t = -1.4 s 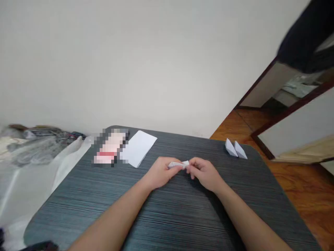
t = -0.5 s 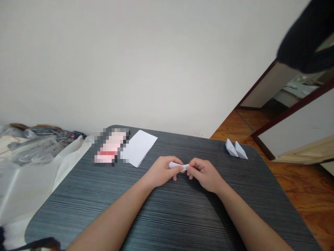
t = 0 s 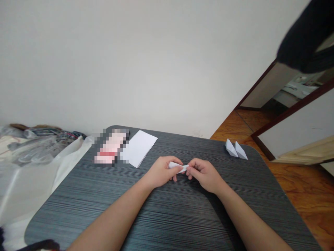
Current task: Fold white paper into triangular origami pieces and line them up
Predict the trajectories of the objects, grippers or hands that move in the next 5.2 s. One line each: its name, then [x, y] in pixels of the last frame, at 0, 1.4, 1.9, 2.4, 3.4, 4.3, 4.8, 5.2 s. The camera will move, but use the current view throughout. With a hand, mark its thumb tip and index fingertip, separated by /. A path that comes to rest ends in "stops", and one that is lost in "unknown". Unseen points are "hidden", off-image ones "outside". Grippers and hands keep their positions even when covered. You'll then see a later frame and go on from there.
left hand: [183, 167]/[184, 168] [182, 166]/[184, 170] [183, 168]/[184, 171] [182, 169]/[183, 172] [181, 163]/[181, 170] [181, 160]/[181, 166] [178, 162]/[182, 156] [180, 164]/[183, 161]

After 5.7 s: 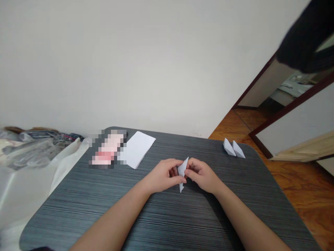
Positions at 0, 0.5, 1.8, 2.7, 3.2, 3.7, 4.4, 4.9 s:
white folded origami paper: [183, 172] [182, 169] [181, 164] [180, 166] [180, 167] [181, 168] [182, 171] [183, 174]
left hand: [186, 181]/[187, 170] [185, 176]/[185, 165] [177, 163]/[179, 155] [182, 169]/[182, 164] [182, 170]/[183, 166] [182, 169]/[181, 172] [182, 167]/[181, 175] [183, 169]/[181, 179]
right hand: [185, 171]/[186, 172] [184, 171]/[186, 171] [191, 167]/[182, 162] [190, 169]/[188, 173] [188, 167]/[189, 176] stops

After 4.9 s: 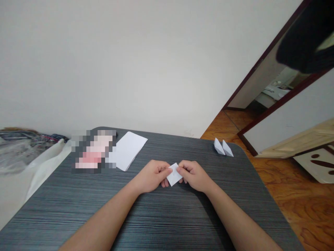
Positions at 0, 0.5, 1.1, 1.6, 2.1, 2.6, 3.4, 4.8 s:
white folded origami paper: [174, 174] [175, 177] [176, 179] [173, 170] [173, 167] [173, 167] [172, 164] [173, 169]
left hand: [174, 169]/[172, 179] [174, 171]/[172, 181] [174, 173]/[170, 183] [171, 166]/[171, 174] [169, 162]/[170, 171] [170, 162]/[171, 170] [173, 170]/[172, 168] [172, 166]/[174, 174]

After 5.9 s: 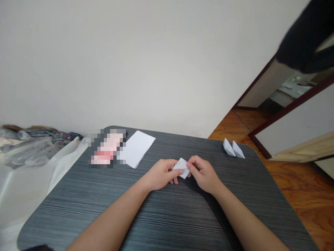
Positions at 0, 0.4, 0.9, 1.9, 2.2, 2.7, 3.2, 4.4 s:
left hand: [183, 172]/[184, 175] [182, 168]/[182, 174] [182, 168]/[182, 175] [181, 168]/[180, 177] [182, 168]/[180, 178] [181, 168]/[179, 178] [178, 161]/[181, 171] [181, 168]/[179, 177]
right hand: [189, 165]/[189, 169] [188, 165]/[187, 166] [188, 166]/[187, 172] [186, 168]/[187, 174] [184, 169]/[188, 178] [186, 169]/[190, 181] [189, 166]/[193, 181] [185, 170]/[189, 182]

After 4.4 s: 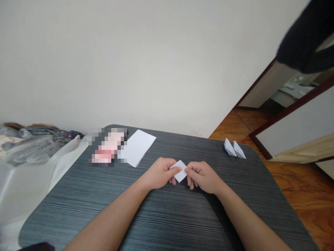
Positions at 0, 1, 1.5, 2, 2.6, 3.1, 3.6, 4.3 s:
left hand: [181, 168]/[179, 177] [178, 161]/[178, 170] [178, 162]/[179, 158] [178, 162]/[181, 170] [179, 164]/[180, 168] [180, 166]/[179, 170] [179, 164]/[178, 170] [180, 164]/[184, 173]
right hand: [185, 170]/[189, 181] [187, 168]/[191, 179] [189, 168]/[184, 160] [190, 164]/[188, 165] [187, 167]/[183, 163] [188, 169]/[183, 164] [187, 172]/[180, 170] [188, 168]/[187, 171]

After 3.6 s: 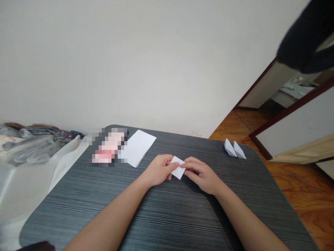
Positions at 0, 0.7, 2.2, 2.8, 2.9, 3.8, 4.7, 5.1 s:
left hand: [179, 163]/[178, 170] [180, 164]/[184, 173] [181, 164]/[180, 175] [181, 165]/[180, 176] [181, 166]/[180, 178] [183, 169]/[181, 178] [180, 164]/[180, 172] [177, 159]/[180, 169]
right hand: [187, 172]/[180, 169] [187, 168]/[187, 171] [186, 170]/[186, 179] [184, 171]/[185, 180] [184, 171]/[185, 181] [184, 170]/[186, 181] [187, 166]/[186, 175] [188, 165]/[186, 173]

